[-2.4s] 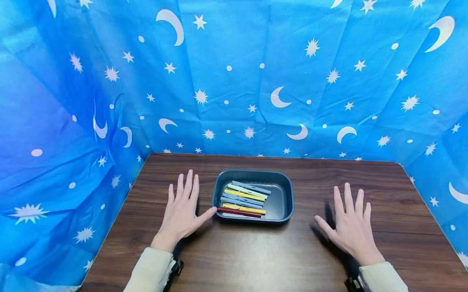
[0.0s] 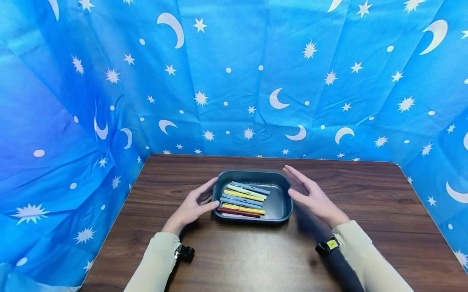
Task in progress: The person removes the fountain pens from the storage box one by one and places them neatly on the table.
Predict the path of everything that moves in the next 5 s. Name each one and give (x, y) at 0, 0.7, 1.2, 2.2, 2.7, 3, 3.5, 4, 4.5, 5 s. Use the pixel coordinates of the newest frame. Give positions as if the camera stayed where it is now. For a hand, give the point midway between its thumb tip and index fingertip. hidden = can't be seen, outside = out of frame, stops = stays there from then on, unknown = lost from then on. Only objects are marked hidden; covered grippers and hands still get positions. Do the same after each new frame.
right hand: (276, 177) (254, 182) (246, 182) stops

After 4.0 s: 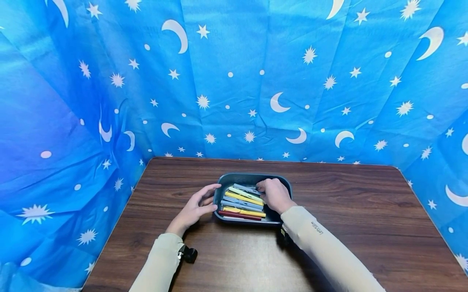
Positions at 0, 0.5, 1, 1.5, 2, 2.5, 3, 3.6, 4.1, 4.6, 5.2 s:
blue-gray fountain pen: (252, 191) (253, 190) (253, 190) (254, 188) (257, 187) (266, 185) (278, 183) (300, 181) (313, 184) (318, 188) (319, 192)
right hand: (247, 189) (248, 188) (246, 188) (247, 187) (251, 185) (260, 183) (272, 180) (292, 179) (304, 182) (309, 186) (310, 188)

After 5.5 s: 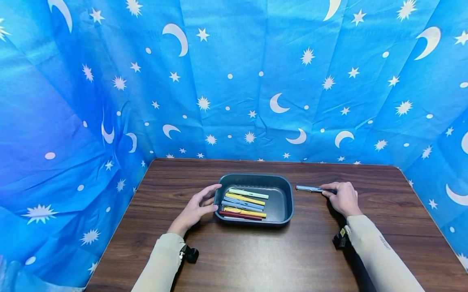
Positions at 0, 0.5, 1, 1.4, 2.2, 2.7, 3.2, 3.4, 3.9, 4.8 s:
right hand: (310, 187) (310, 187) (310, 186) (310, 186) (300, 176) (284, 173) (270, 171) (264, 171) (252, 173) (246, 183)

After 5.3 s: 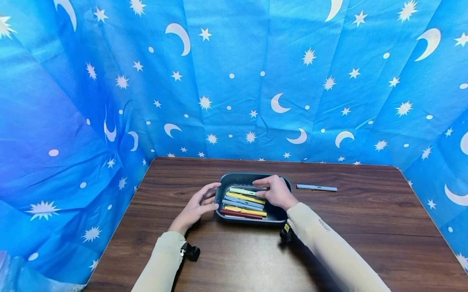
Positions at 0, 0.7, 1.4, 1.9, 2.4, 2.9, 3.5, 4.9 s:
pale green fountain pen: (249, 192) (249, 192) (249, 192) (250, 193) (252, 193) (252, 191) (251, 191) (265, 189)
right hand: (244, 187) (245, 190) (246, 190) (247, 190) (248, 191) (248, 190) (247, 188) (260, 187)

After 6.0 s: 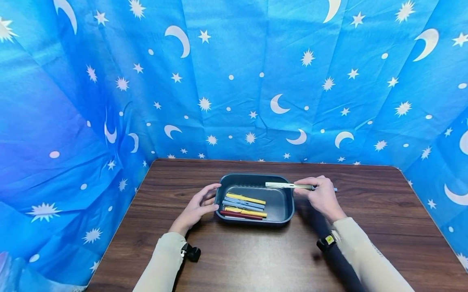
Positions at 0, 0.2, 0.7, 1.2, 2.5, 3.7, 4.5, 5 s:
pale green fountain pen: (289, 186) (295, 185) (310, 188) (322, 190) (320, 198) (321, 198) stops
right hand: (283, 185) (289, 185) (302, 187) (313, 190) (312, 197) stops

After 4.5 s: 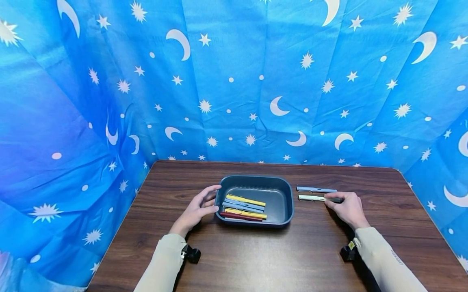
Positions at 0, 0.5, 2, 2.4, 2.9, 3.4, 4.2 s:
right hand: (313, 197) (313, 196) (274, 183) (261, 181) (253, 183) (248, 185) (243, 194)

